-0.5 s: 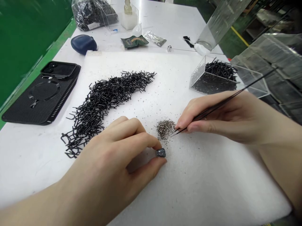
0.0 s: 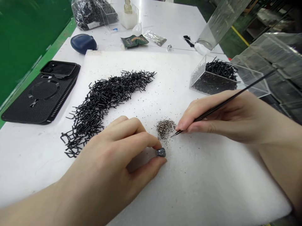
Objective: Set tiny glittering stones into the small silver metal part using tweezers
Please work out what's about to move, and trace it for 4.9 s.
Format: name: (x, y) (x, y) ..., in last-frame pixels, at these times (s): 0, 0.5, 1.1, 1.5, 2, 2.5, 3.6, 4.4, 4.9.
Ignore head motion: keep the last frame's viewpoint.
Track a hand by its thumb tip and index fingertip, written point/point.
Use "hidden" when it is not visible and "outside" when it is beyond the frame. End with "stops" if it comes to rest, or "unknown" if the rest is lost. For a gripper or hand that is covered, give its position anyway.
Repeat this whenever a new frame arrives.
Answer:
black tweezers: (223, 104) (222, 104) (224, 114) (222, 122) (217, 122) (218, 122) (215, 124) (227, 114) (212, 132)
right hand: (182, 133)/(180, 132) (183, 133)/(180, 131) (176, 153)/(175, 153) (177, 159)/(172, 156) (175, 155)/(171, 155) (176, 153)/(174, 156) (176, 154)/(172, 157) (184, 139)/(181, 140) (210, 116)/(192, 120)

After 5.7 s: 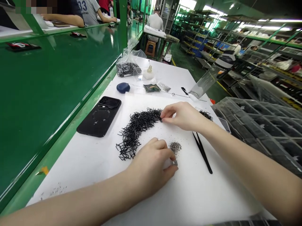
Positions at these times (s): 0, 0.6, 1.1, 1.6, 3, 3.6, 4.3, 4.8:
small silver metal part: (175, 163) (174, 163) (174, 163) (174, 163) (171, 146) (175, 141) stops
thin bent black piece: hidden hidden (165, 113) (165, 115) hidden hidden (188, 138) (187, 141)
left hand: (172, 167)/(173, 164) (171, 167)/(174, 165) (169, 165)/(173, 164) (169, 164)/(173, 164) (176, 152)/(177, 147) (180, 144)/(175, 138) (185, 143)/(178, 135) (188, 144)/(176, 139)
right hand: (161, 120)/(161, 119) (159, 119)/(161, 118) (166, 116)/(163, 114) (164, 116)/(165, 116) (186, 132)/(185, 131) (184, 136)/(189, 135) (184, 142)/(196, 131) (186, 142)/(196, 133)

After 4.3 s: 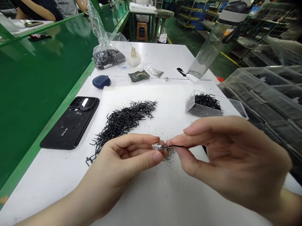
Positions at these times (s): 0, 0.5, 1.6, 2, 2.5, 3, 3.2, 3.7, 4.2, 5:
small silver metal part: (157, 147) (159, 149) (160, 157) (160, 158) (160, 157) (160, 158) (160, 158) (160, 156) (162, 164) (163, 175)
thin bent black piece: (176, 146) (174, 150) (172, 160) (172, 161) (173, 160) (175, 159) (175, 158) (176, 155) (185, 137) (181, 139)
left hand: (171, 154)/(161, 141) (175, 156)/(162, 145) (179, 172)/(166, 155) (179, 174)/(165, 156) (180, 178)/(165, 158) (179, 182)/(160, 156) (180, 182)/(160, 155) (180, 177)/(161, 153) (179, 188)/(186, 195) (160, 176)/(183, 149)
right hand: (173, 148)/(185, 136) (176, 148)/(184, 140) (179, 151)/(174, 162) (179, 154)/(175, 170) (177, 156)/(176, 168) (176, 154)/(176, 162) (176, 155)/(178, 160) (176, 151)/(178, 154) (181, 138)/(191, 135) (176, 142)/(188, 140)

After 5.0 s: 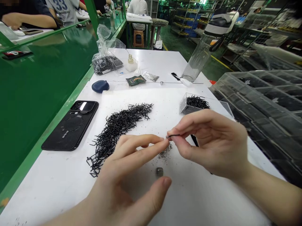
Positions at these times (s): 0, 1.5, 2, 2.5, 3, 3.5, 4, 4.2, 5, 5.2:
black tweezers: (197, 144) (197, 144) (197, 144) (197, 144) (194, 145) (226, 101) (206, 136) (203, 135) (201, 139) (201, 139)
thin bent black piece: (173, 136) (207, 87) hidden hidden hidden hidden hidden hidden hidden hidden
left hand: (156, 170)/(174, 143) (151, 166)/(162, 147) unknown
right hand: (169, 139)/(178, 135) (203, 93)/(207, 90) (208, 91)/(202, 92) (216, 105)/(213, 108) (187, 136)/(185, 134) (197, 114)/(181, 127) (175, 151)/(171, 151) (174, 154)/(173, 152) (174, 156)/(173, 156) (174, 156)/(173, 157)

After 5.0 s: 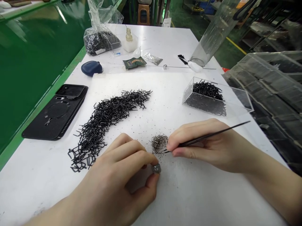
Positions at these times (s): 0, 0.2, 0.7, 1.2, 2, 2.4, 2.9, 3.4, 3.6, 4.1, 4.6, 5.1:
black tweezers: (205, 136) (206, 137) (205, 136) (206, 136) (206, 135) (205, 137) (204, 138) (204, 135) (208, 140) (212, 145) stops
right hand: (169, 155)/(167, 155) (169, 155)/(168, 156) (169, 155)/(166, 156) (169, 154)/(166, 154) (167, 153)/(167, 154) (167, 154)/(165, 155) (167, 155)/(165, 155) (167, 154)/(167, 153) (169, 166)/(170, 166) (166, 174)/(167, 175) stops

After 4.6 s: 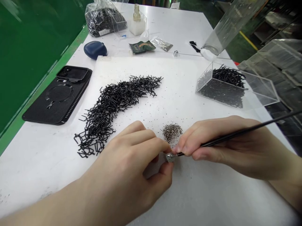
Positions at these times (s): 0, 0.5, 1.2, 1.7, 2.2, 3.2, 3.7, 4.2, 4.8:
black tweezers: (238, 132) (239, 133) (236, 121) (235, 124) (233, 123) (238, 132) stops
right hand: (183, 162)/(186, 162) (183, 164)/(185, 164) (183, 141)/(185, 141) (183, 143)/(184, 144) (183, 141)/(185, 143) (184, 158)/(187, 160) stops

